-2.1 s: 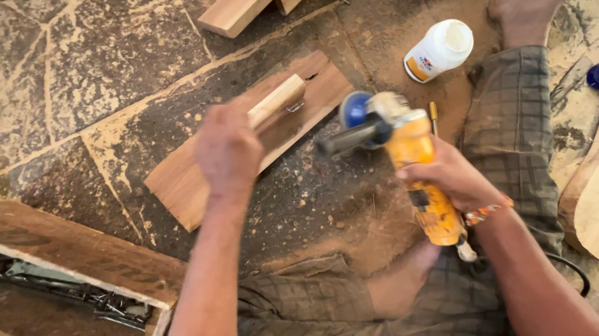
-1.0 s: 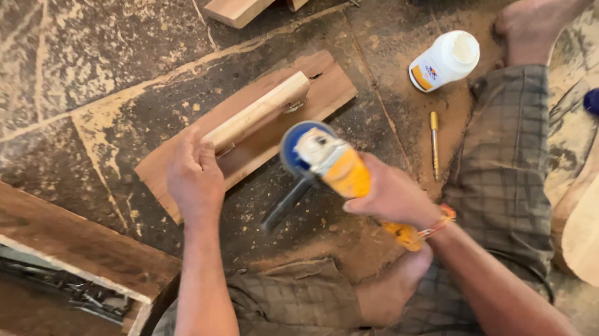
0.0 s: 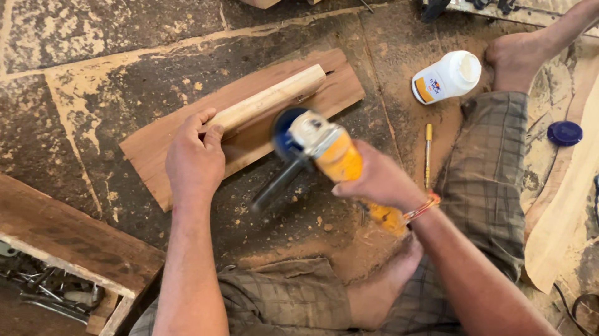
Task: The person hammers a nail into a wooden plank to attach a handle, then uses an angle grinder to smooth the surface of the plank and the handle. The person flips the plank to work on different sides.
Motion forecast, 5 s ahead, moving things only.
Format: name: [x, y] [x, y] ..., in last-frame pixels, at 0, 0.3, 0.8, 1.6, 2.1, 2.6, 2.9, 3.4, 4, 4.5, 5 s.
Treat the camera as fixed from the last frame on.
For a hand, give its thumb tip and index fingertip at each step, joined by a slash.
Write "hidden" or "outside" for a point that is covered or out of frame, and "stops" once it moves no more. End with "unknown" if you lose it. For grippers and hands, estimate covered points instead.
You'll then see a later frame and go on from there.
wooden plank with handle: [244, 125] [244, 125] [246, 124] [231, 117] [161, 99] [199, 85] [216, 98] stops
yellow angle grinder with blue disc: [341, 162] [373, 147] [381, 152] [412, 157] [373, 189] [354, 193] [334, 209] [339, 182] [340, 181] [334, 208] [345, 208]
left hand: [218, 126]/[211, 113] [218, 126]/[212, 113] [217, 126]/[211, 113] [192, 120]/[201, 91] [181, 80]/[147, 60] [228, 73]/[157, 61] [230, 77]/[167, 53] [233, 77]/[170, 56] [233, 76]/[172, 56] [232, 74]/[171, 52] [231, 71]/[183, 58]
right hand: [337, 191]/[344, 152] [364, 172]/[369, 140] [367, 176]/[376, 145] [399, 173]/[402, 153] [367, 217]/[371, 181] [352, 222]/[356, 181] [336, 238]/[341, 195] [334, 211]/[339, 169] [337, 211]/[342, 171] [337, 236]/[339, 193] [344, 237]/[348, 193]

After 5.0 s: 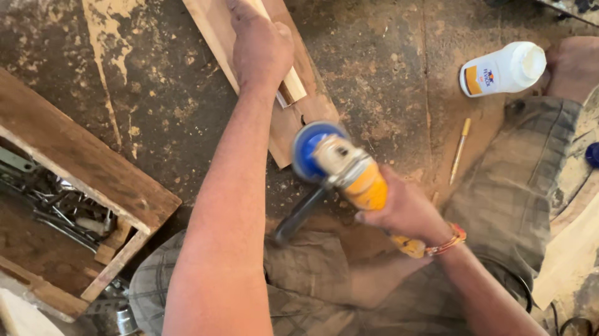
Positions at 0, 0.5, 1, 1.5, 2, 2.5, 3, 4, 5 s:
wooden plank with handle: [256, 47] [257, 50] [219, 41] [234, 63] [267, 89] outside [309, 48] [303, 60] [308, 61]
yellow angle grinder with blue disc: [365, 188] [404, 163] [441, 166] [462, 169] [507, 188] [492, 186] [405, 179] [363, 162] [383, 143]
left hand: [275, 19]/outside [274, 21]/outside [224, 49]/outside [237, 79]/[233, 30] [263, 103]/[271, 49] [292, 24]/outside [321, 52]/[329, 17] [188, 77]/[181, 50] [191, 72]/[184, 52]
right hand: [359, 215]/[370, 173] [393, 185]/[410, 155] [423, 190]/[440, 159] [442, 194]/[451, 160] [490, 206]/[492, 172] [475, 207]/[479, 174] [392, 206]/[405, 166] [346, 188]/[358, 148] [362, 164]/[373, 133]

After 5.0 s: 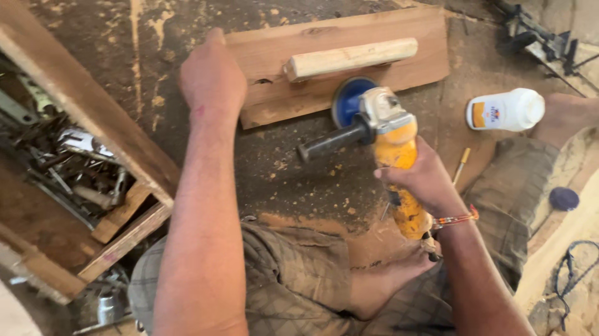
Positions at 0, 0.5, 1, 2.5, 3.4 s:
wooden plank with handle: [337, 67] [332, 67] [330, 68] [302, 55] [286, 63]
yellow angle grinder with blue disc: [396, 157] [351, 157] [408, 145] [395, 150] [411, 163]
left hand: [220, 54]/[216, 32] [223, 68]/[212, 37] [223, 77]/[207, 43] [255, 68]/[268, 40] [256, 62]/[279, 34]
right hand: [375, 174]/[386, 146] [343, 186]/[356, 149] [394, 166]/[402, 138] [386, 175]/[402, 143] [397, 181]/[403, 158]

